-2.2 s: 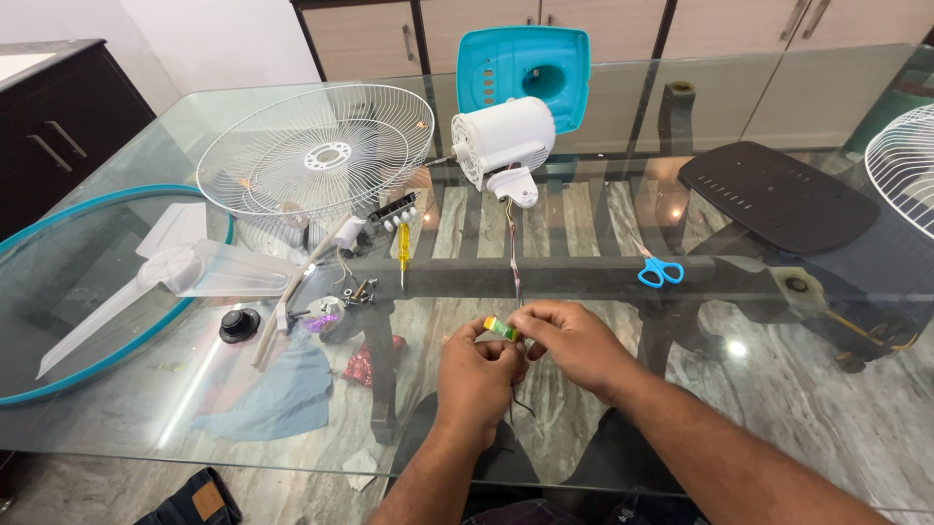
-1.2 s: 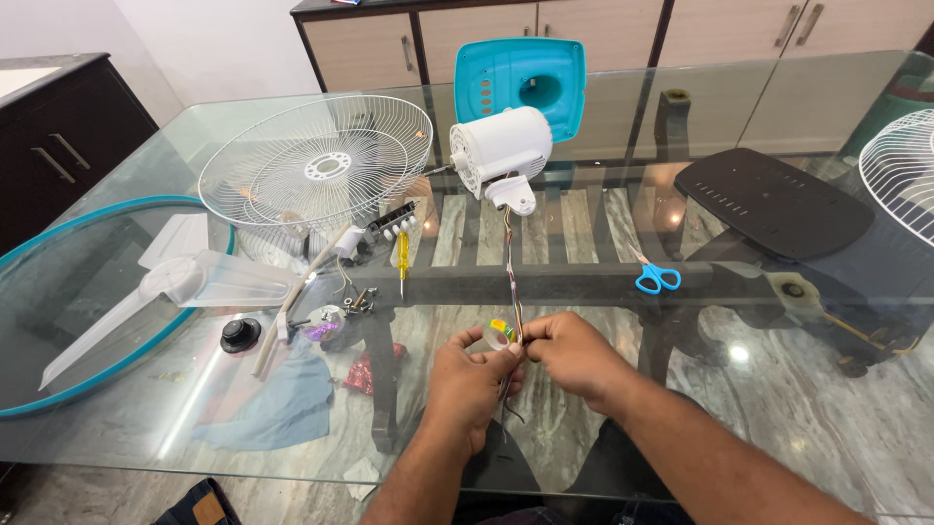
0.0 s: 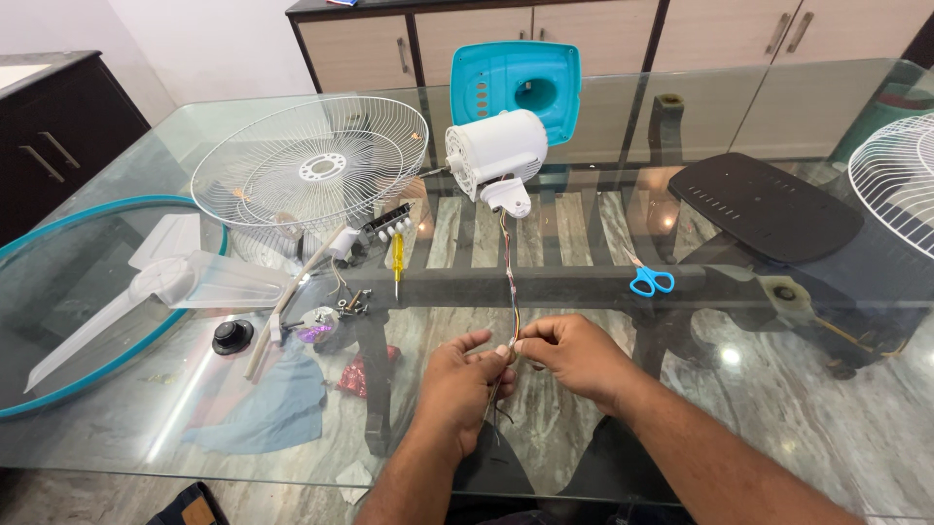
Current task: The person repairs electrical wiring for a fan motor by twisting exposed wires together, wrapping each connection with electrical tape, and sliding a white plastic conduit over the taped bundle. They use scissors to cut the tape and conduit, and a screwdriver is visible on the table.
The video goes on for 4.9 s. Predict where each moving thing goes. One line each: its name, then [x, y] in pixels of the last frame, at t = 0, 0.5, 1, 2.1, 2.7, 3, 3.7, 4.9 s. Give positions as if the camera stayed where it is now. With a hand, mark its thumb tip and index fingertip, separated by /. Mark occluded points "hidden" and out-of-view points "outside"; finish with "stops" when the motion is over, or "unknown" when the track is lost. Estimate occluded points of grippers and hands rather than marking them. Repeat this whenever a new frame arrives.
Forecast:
roll of tape with yellow-green core: [526, 350] [519, 356] [523, 351] [564, 353] [570, 345] stops
blue-handled scissors: [647, 277] [647, 277] [647, 277] [647, 277] [647, 277] [643, 280] [582, 346] [531, 374]
multicoloured fan motor wire bundle: [514, 306] [509, 306] [505, 306] [517, 307] [535, 299] stops
left hand: [506, 350]/[492, 336] [509, 343]/[509, 363] [501, 340]/[509, 361] [519, 348]/[520, 364] [531, 329]/[532, 340] [528, 325]/[528, 334] [524, 325]/[528, 333] [516, 323]/[519, 336]
right hand: [516, 344]/[512, 352] [518, 348]/[516, 360] [526, 347]/[519, 346] [541, 362]/[543, 339] [575, 320]/[589, 313] [636, 301]/[639, 296] [612, 339]/[582, 352] [529, 376]/[508, 379]

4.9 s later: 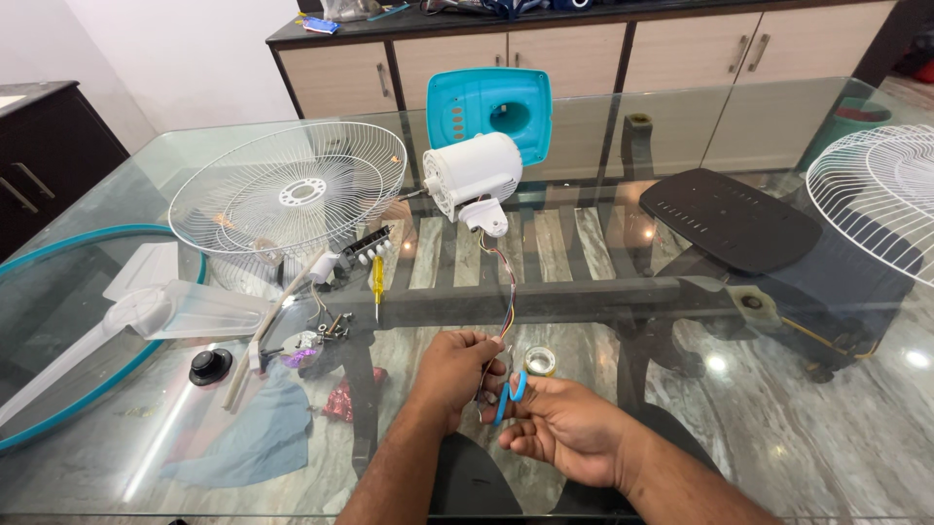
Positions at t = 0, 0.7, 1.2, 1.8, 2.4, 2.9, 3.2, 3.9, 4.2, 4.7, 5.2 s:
roll of tape with yellow-green core: [540, 360] [540, 360] [540, 360] [563, 331] [577, 316] stops
blue-handled scissors: [511, 391] [524, 409] [623, 332] [633, 329] stops
left hand: [498, 340]/[501, 353] [496, 338]/[500, 351] [495, 338]/[495, 354] [493, 344]/[492, 360] [502, 360]/[502, 360] [508, 361]/[494, 340] [507, 360]/[494, 340] [508, 358]/[496, 340] [501, 358]/[495, 336] [501, 355]/[496, 335] [508, 356]/[509, 340]
right hand: [511, 392]/[491, 396] [519, 409]/[517, 417] [647, 350]/[632, 336] [548, 348]/[553, 325] [521, 345]/[512, 360] [521, 328]/[514, 357] [522, 348]/[514, 359] [518, 350]/[509, 357] [515, 349]/[503, 354] [527, 349]/[510, 350] [523, 371]/[517, 361]

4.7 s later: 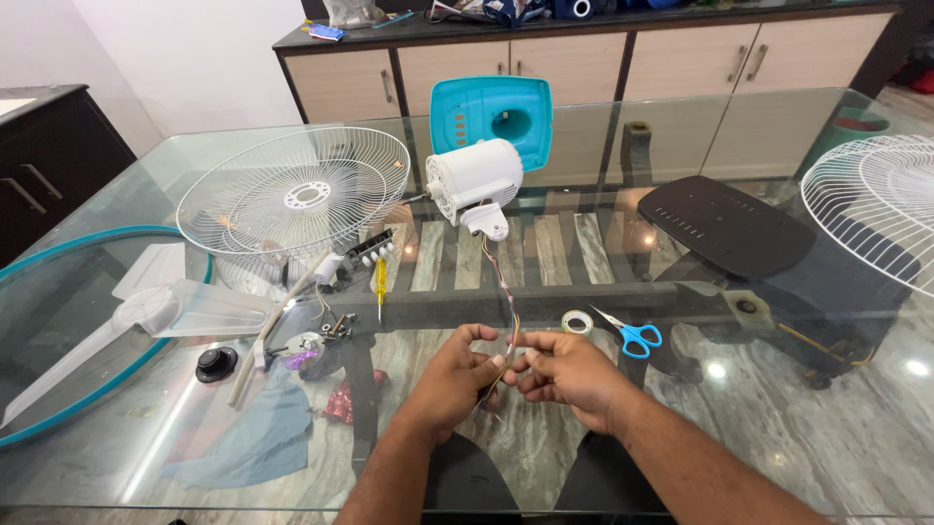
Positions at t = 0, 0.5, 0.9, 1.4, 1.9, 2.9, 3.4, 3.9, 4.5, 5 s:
roll of tape with yellow-green core: [576, 322] [576, 322] [576, 322] [576, 322] [576, 322] [576, 322] [576, 322] hidden hidden [291, 360]
blue-handled scissors: [630, 334] [630, 334] [630, 334] [630, 334] [630, 334] [624, 327] [623, 325] [626, 326] [654, 313] [689, 305]
multicoloured fan motor wire bundle: [515, 321] [525, 321] [524, 319] [526, 324] [528, 317] [526, 313] [523, 305] [541, 294] stops
left hand: [503, 358]/[498, 339] [511, 360]/[511, 343] [527, 366]/[531, 361] [502, 339]/[508, 350] [513, 349]/[515, 357] [515, 307]/[495, 320] [519, 315]/[496, 318] [586, 341]/[569, 299] [361, 328]/[335, 307] [309, 358]/[287, 337]
right hand: [529, 352]/[512, 354] [525, 375]/[519, 364] [525, 369]/[536, 369] [539, 365]/[541, 330] [523, 371]/[529, 362] [602, 350]/[614, 315] [603, 348]/[615, 317] [611, 343]/[622, 318] [640, 323]/[657, 304] [663, 323]/[688, 299]

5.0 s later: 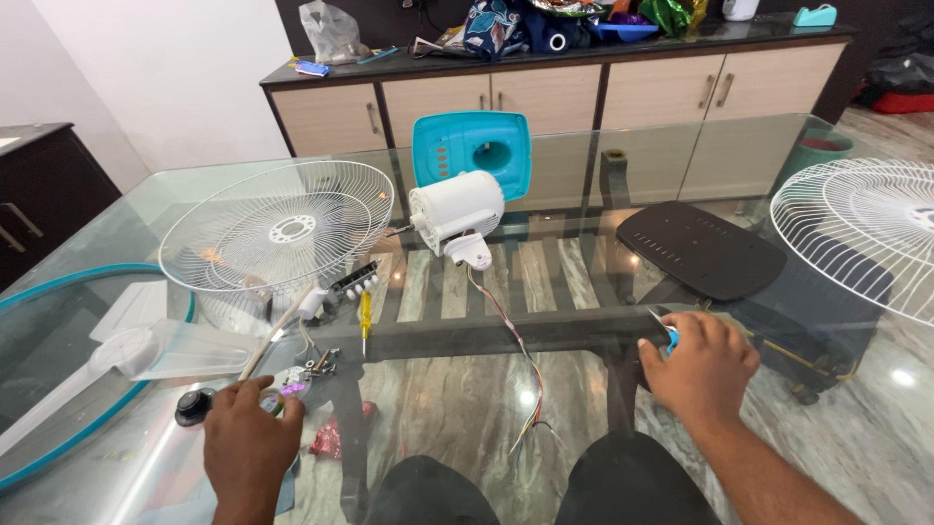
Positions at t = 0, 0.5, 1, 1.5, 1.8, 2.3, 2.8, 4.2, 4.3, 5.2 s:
white plastic conduit sleeve: [255, 357] [255, 357] [255, 357] [271, 322] [261, 292] [354, 289] [364, 368] [402, 365] stops
multicoloured fan motor wire bundle: [524, 351] [524, 351] [524, 351] [464, 268] [471, 277] [503, 304] [511, 333] [543, 333] [542, 333] [537, 339]
left hand: [291, 400]/[268, 379] [432, 356]/[428, 334] [343, 305]/[339, 295] [267, 323]/[265, 320] [256, 292]/[255, 283] [335, 299]/[347, 274] [384, 363]/[399, 344] [505, 370]/[502, 366] [498, 368]/[497, 364] [506, 378]/[512, 362]
right hand: [645, 351]/[668, 326] [596, 354]/[608, 319] [483, 333]/[488, 304] [483, 308]/[498, 301] [485, 307]/[499, 302] [503, 300]/[509, 292] [530, 425]/[512, 409] [526, 368]/[524, 364] [526, 366]/[526, 364] [525, 375]/[527, 374]

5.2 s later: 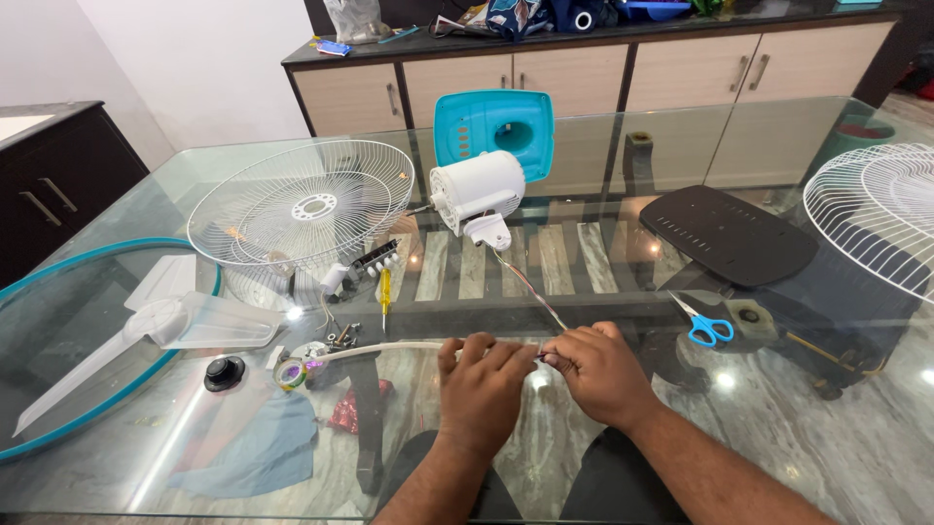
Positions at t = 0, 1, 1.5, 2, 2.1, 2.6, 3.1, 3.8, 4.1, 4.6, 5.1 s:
white plastic conduit sleeve: [419, 344] [410, 345] [410, 345] [410, 345] [410, 345] [410, 345] [410, 364] [413, 368] [413, 368] [414, 365] [421, 360]
multicoloured fan motor wire bundle: [560, 322] [561, 326] [568, 322] [573, 321] [573, 322] [582, 321] [583, 312] [585, 318] stops
left hand: [528, 361]/[534, 345] [524, 365]/[534, 344] [489, 338]/[489, 330] [530, 363]/[515, 330] [526, 362]/[521, 350] [481, 364]/[498, 325] [494, 353]/[499, 343] [506, 356]/[509, 356] [509, 356]/[509, 355] [511, 358]/[511, 355] [519, 366]/[521, 357]

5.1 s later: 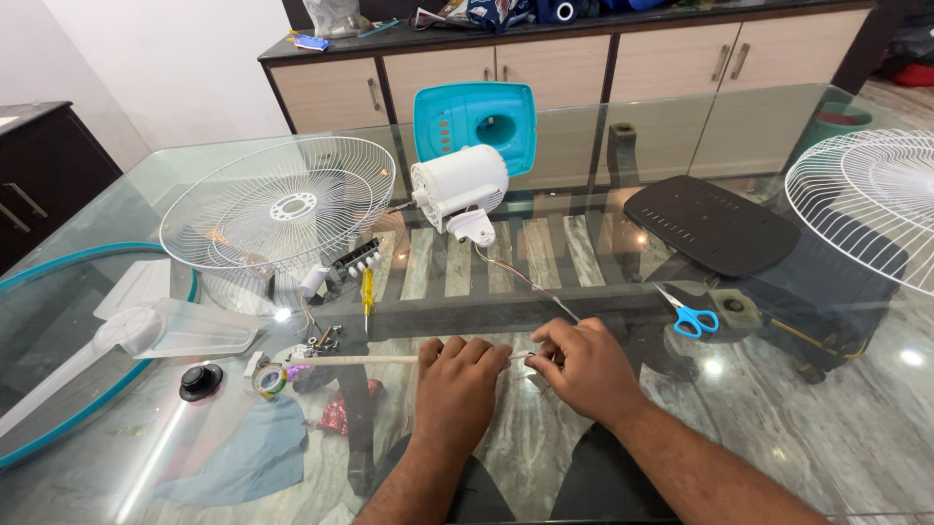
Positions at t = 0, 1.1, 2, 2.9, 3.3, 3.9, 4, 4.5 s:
multicoloured fan motor wire bundle: [569, 312] [562, 312] [563, 311] [561, 314] [565, 317] [557, 319] [550, 310] [557, 319]
right hand: [528, 362]/[539, 349] [555, 392]/[536, 357] [534, 364]/[542, 348] [535, 354]/[539, 349] [534, 356]/[541, 351] [524, 367]/[526, 344] stops

